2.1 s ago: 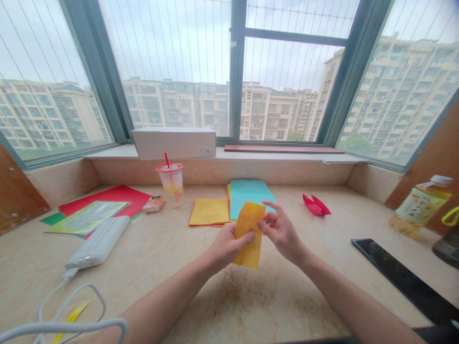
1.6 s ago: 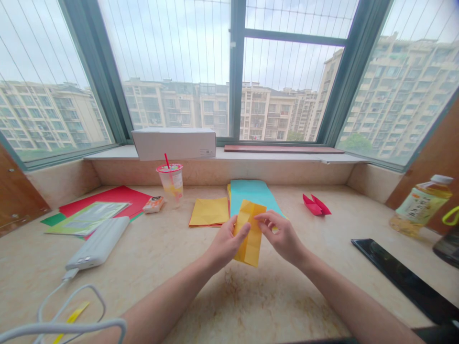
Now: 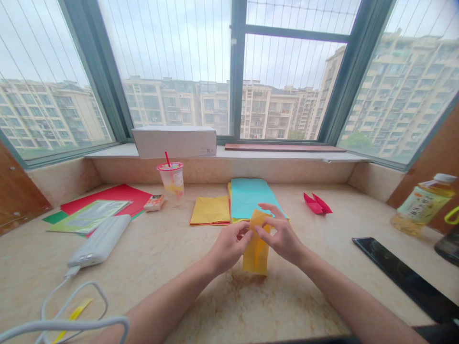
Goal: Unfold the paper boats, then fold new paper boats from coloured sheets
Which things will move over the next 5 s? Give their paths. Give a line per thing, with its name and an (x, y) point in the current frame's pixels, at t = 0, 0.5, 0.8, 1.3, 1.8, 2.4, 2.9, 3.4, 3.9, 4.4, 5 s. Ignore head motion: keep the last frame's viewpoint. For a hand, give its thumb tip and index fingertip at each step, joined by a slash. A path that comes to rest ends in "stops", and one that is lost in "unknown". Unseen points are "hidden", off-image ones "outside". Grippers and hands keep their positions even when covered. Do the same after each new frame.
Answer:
yellow folded paper sheet: (257, 245) (255, 245) (258, 244) (255, 240) (253, 239) (249, 231) (249, 229) (246, 228) (248, 226) (247, 225) (245, 224)
left hand: (258, 233)/(262, 233) (254, 227)/(256, 238) (262, 236)/(266, 228) (255, 229)/(260, 228) (253, 226)/(255, 223) (253, 232)/(248, 225) (250, 233)/(248, 224) (246, 232)/(246, 225) (249, 230)/(249, 226) (251, 226)/(248, 222) (249, 225)/(246, 221)
right hand: (257, 228)/(260, 233) (255, 231)/(252, 231) (256, 229)/(253, 229) (265, 221)/(262, 213) (262, 221)/(259, 211) (260, 224)/(256, 212) (257, 228)/(254, 225) (263, 233)/(255, 233) (267, 231)/(258, 234) (265, 227)/(256, 221) (263, 218)/(257, 208)

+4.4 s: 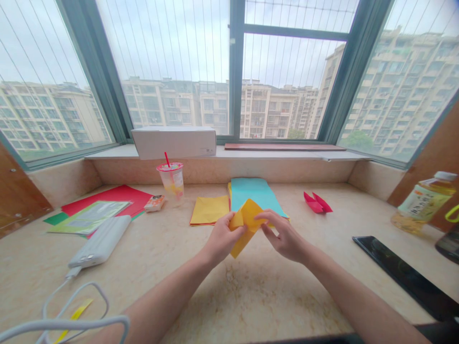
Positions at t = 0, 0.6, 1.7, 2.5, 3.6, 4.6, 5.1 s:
yellow folded paper sheet: (247, 225) (245, 223) (249, 227) (249, 226) (250, 228) (250, 233) (252, 245)
left hand: (250, 226)/(248, 221) (249, 224)/(246, 221) (253, 227)/(249, 224) (252, 228)/(249, 224) (256, 232)/(252, 226) (251, 239)/(252, 227) (258, 235)/(261, 230)
right hand: (264, 227)/(256, 221) (263, 218)/(256, 208) (262, 219)/(259, 207) (263, 222)/(266, 222) (259, 222)/(256, 214) (263, 220)/(256, 222) (257, 232)/(249, 231)

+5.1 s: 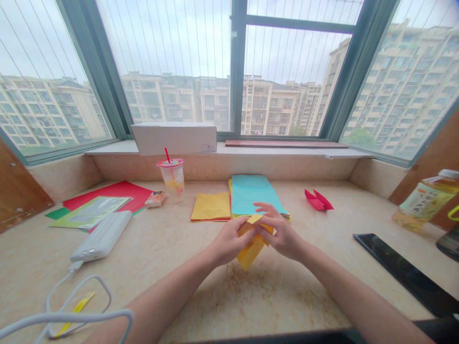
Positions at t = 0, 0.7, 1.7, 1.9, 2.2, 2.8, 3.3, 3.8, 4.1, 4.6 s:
yellow folded paper sheet: (252, 241) (250, 236) (250, 237) (255, 235) (257, 234) (255, 223) (254, 223) (257, 228) (257, 227) (262, 238)
left hand: (259, 231)/(262, 226) (250, 218)/(252, 228) (248, 225)/(256, 225) (253, 227)/(256, 222) (257, 225)/(260, 221) (242, 211)/(239, 211) (243, 212)/(239, 211) (249, 217)/(244, 215) (248, 216)/(242, 212) (253, 231)/(252, 232)
right hand: (258, 228)/(249, 228) (260, 226)/(250, 221) (261, 228)/(245, 219) (264, 227)/(248, 224) (264, 225)/(249, 224) (269, 215)/(266, 193) (270, 211)/(265, 192) (263, 220)/(263, 206) (269, 219)/(263, 215) (260, 222)/(259, 203)

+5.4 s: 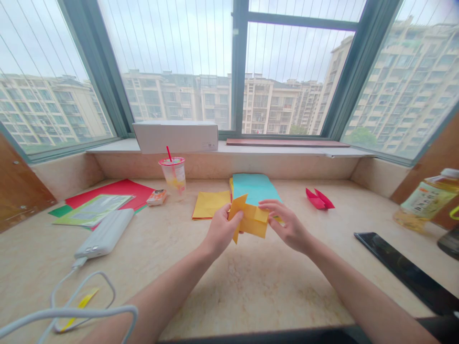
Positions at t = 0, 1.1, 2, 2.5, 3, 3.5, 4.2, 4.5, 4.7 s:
yellow folded paper sheet: (248, 219) (247, 219) (255, 230) (258, 233) (251, 218) (249, 215) (249, 210) stops
left hand: (245, 212)/(245, 209) (245, 212)/(244, 211) (252, 223)/(257, 220) (258, 233)/(260, 234) (250, 216)/(251, 215) (249, 214)/(249, 212) (248, 214)/(248, 213) (247, 211)/(247, 211) (246, 209)/(248, 212)
right hand: (269, 218)/(259, 210) (266, 222)/(257, 211) (261, 226)/(257, 228) (259, 222)/(258, 222) (263, 212)/(259, 206) (259, 220)/(254, 215) (261, 217)/(264, 201) (261, 217)/(260, 206) (259, 220)/(258, 215)

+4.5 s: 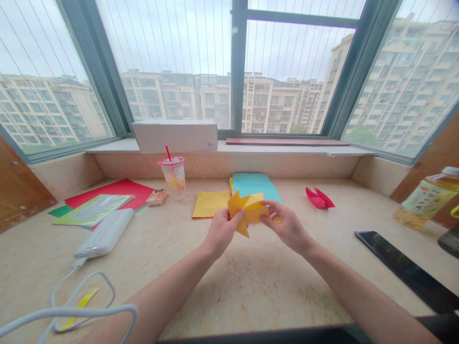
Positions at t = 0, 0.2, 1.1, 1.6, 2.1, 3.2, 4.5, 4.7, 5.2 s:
yellow folded paper sheet: (247, 210) (247, 210) (247, 214) (244, 214) (246, 217) (254, 217) (256, 214) (255, 217) (256, 226)
left hand: (247, 210)/(247, 210) (245, 208)/(248, 211) (249, 213)/(249, 219) (248, 211)/(250, 217) (252, 215)/(254, 224) (250, 212)/(247, 218) (249, 219)/(252, 211) (248, 218)/(252, 218) (255, 230)/(250, 237)
right hand: (261, 216)/(260, 205) (259, 219)/(258, 214) (253, 235)/(242, 227) (261, 221)/(252, 210) (258, 225)/(247, 212) (265, 213)/(266, 200) (261, 216)/(258, 211) (261, 216)/(258, 216) (257, 224)/(254, 226)

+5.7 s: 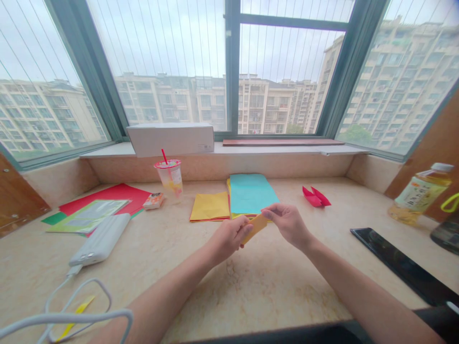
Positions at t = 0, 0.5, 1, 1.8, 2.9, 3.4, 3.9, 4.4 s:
yellow folded paper sheet: (255, 226) (261, 223) (257, 212) (256, 208) (252, 220) (250, 228) stops
left hand: (251, 225)/(251, 232) (256, 234)/(248, 245) (252, 222)/(248, 234) (241, 219)/(242, 225) (243, 221)/(243, 215) (247, 227)/(248, 233) (248, 228)/(249, 231) (250, 229)/(252, 232)
right hand: (263, 211)/(261, 214) (270, 202)/(264, 206) (267, 205)/(257, 212) (271, 201)/(262, 196) (262, 221)/(259, 223) (253, 228)/(252, 232) stops

